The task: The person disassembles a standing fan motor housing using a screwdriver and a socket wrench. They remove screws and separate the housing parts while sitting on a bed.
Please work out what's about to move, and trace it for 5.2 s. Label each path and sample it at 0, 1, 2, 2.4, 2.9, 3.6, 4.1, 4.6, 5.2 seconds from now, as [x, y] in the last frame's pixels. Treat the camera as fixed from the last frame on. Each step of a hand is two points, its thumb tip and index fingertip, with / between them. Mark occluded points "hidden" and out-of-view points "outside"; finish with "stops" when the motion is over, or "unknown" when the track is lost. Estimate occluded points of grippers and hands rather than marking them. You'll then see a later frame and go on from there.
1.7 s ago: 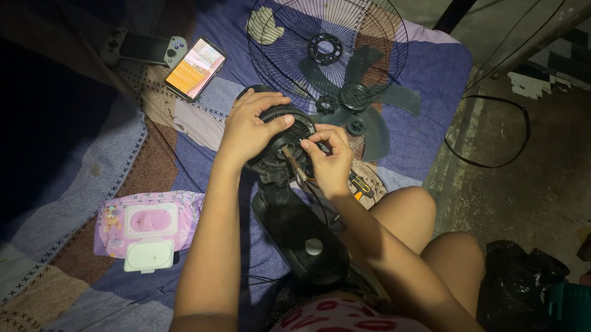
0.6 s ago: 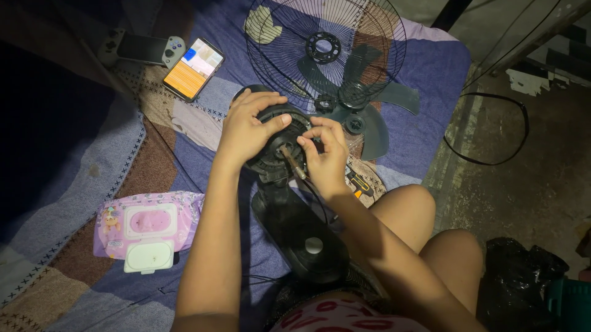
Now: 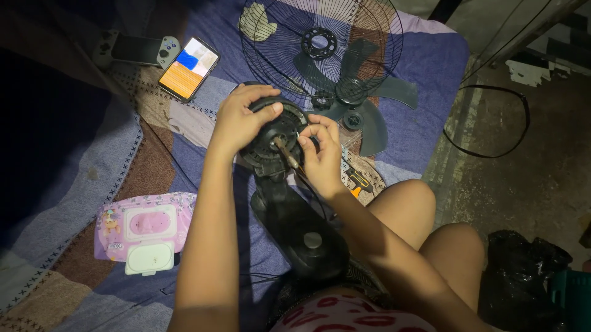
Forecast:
orange and black T-handle screwdriver: [356, 186] [356, 186] [356, 186] [348, 204] [348, 195] [348, 168] [335, 167] [336, 166] [322, 161]
left hand: [281, 108]/[276, 93] [285, 108]/[279, 95] [280, 111]/[273, 98] [262, 111]/[257, 96] [278, 110]/[272, 96] [284, 111]/[277, 96] [285, 112]/[277, 97] [285, 112]/[277, 97] [288, 117]/[281, 101]
right hand: [301, 138]/[303, 137] [296, 134]/[298, 132] [290, 133]/[303, 133] [349, 181]/[355, 165] [353, 183]/[360, 172] [357, 185]/[378, 182] [347, 188]/[360, 178] [344, 188]/[360, 176] [329, 180]/[325, 159]

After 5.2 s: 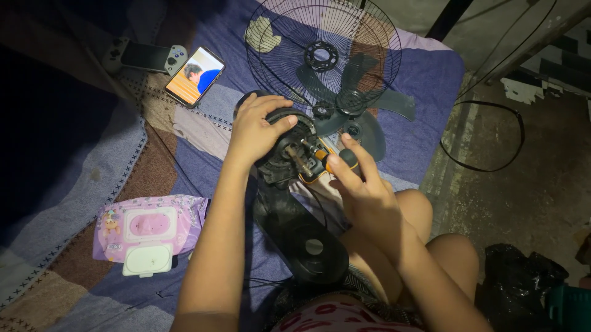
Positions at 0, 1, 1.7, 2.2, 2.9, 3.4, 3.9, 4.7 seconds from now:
orange and black T-handle screwdriver: [330, 161] [342, 167] [337, 173] [336, 170] [339, 168] [339, 175] [334, 172] [336, 168]
right hand: [334, 181]/[331, 160] [354, 179]/[374, 141] [348, 190]/[376, 148] [347, 200]/[354, 160] [350, 199]/[352, 161] [353, 191]/[355, 183] [353, 200]/[374, 150] [345, 201]/[365, 154]

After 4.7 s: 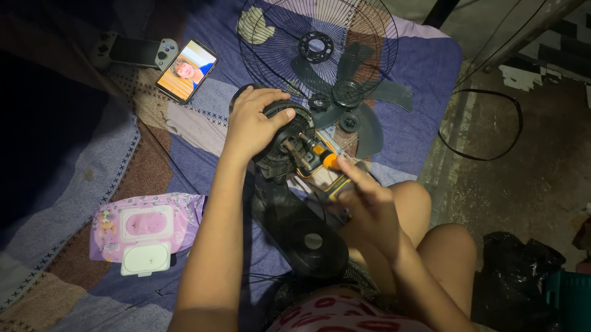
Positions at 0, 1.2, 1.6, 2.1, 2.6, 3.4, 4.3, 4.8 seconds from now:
right hand: [341, 195]/[360, 147] [349, 184]/[347, 175] [339, 182]/[342, 164] [333, 183]/[362, 142] [372, 167]/[348, 167] [348, 171]/[338, 165] [326, 181]/[338, 158] [350, 162]/[344, 154]

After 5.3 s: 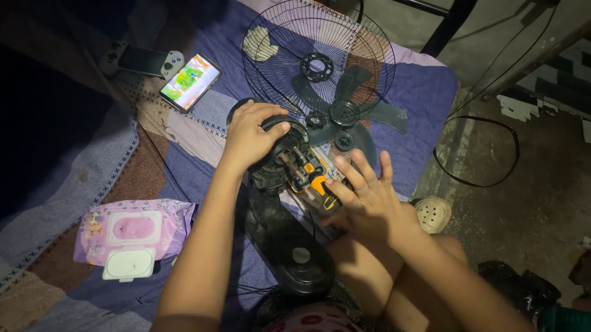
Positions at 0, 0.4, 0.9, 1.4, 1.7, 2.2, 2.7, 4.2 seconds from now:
orange and black T-handle screwdriver: [319, 184] [325, 178] [328, 182] [327, 182] [321, 181] [330, 172] [370, 185] hidden
left hand: [287, 126]/[282, 114] [286, 127]/[282, 114] [290, 125]/[286, 113] [290, 126]/[286, 114] [293, 127]/[289, 116] [292, 126]/[289, 117] [289, 123]/[284, 112] [210, 162]/[207, 146]
right hand: [324, 220]/[331, 180] [327, 189]/[331, 201] [350, 185]/[336, 181] [334, 219]/[343, 171] [323, 206]/[325, 181] [333, 182]/[338, 175] [371, 200]/[374, 187] [281, 142]/[279, 133]

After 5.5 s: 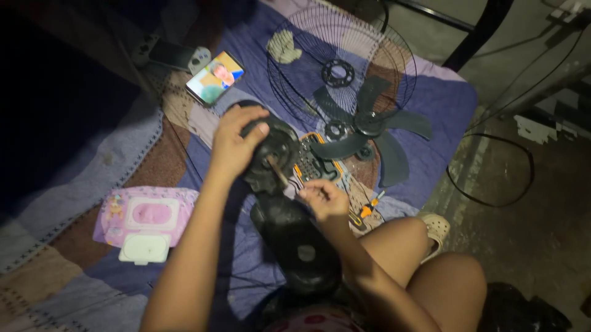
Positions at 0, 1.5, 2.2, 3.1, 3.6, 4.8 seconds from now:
left hand: [269, 127]/[266, 114] [283, 128]/[281, 114] [276, 123]/[274, 111] [274, 121]/[273, 110] [277, 124]/[275, 111] [278, 125]/[276, 112]
right hand: [304, 194]/[306, 187] [281, 173]/[287, 169] [277, 169]/[284, 165] [279, 165]/[285, 161] [280, 165]/[287, 163] [279, 170]/[286, 168]

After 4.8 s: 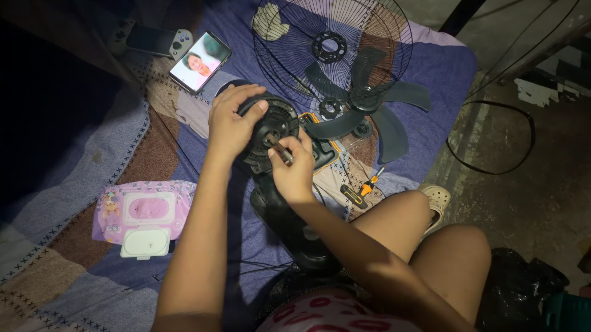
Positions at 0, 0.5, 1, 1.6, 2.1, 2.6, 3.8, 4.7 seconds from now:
orange and black T-handle screwdriver: [365, 189] [365, 189] [365, 189] [365, 189] [365, 189] [365, 189] [365, 189] [377, 187]
left hand: [265, 104]/[262, 91] [265, 103]/[262, 89] [259, 93]/[257, 84] [258, 94]/[257, 85] [271, 101]/[268, 90] [276, 104]/[272, 92] [269, 99]/[266, 88] [281, 101]/[276, 89]
right hand: [271, 153]/[278, 150] [271, 151]/[277, 146] [272, 149]/[274, 145] [267, 149]/[274, 144] [276, 153]/[280, 152] [281, 153]/[287, 150] [307, 158]/[306, 149] [380, 193]/[385, 184]

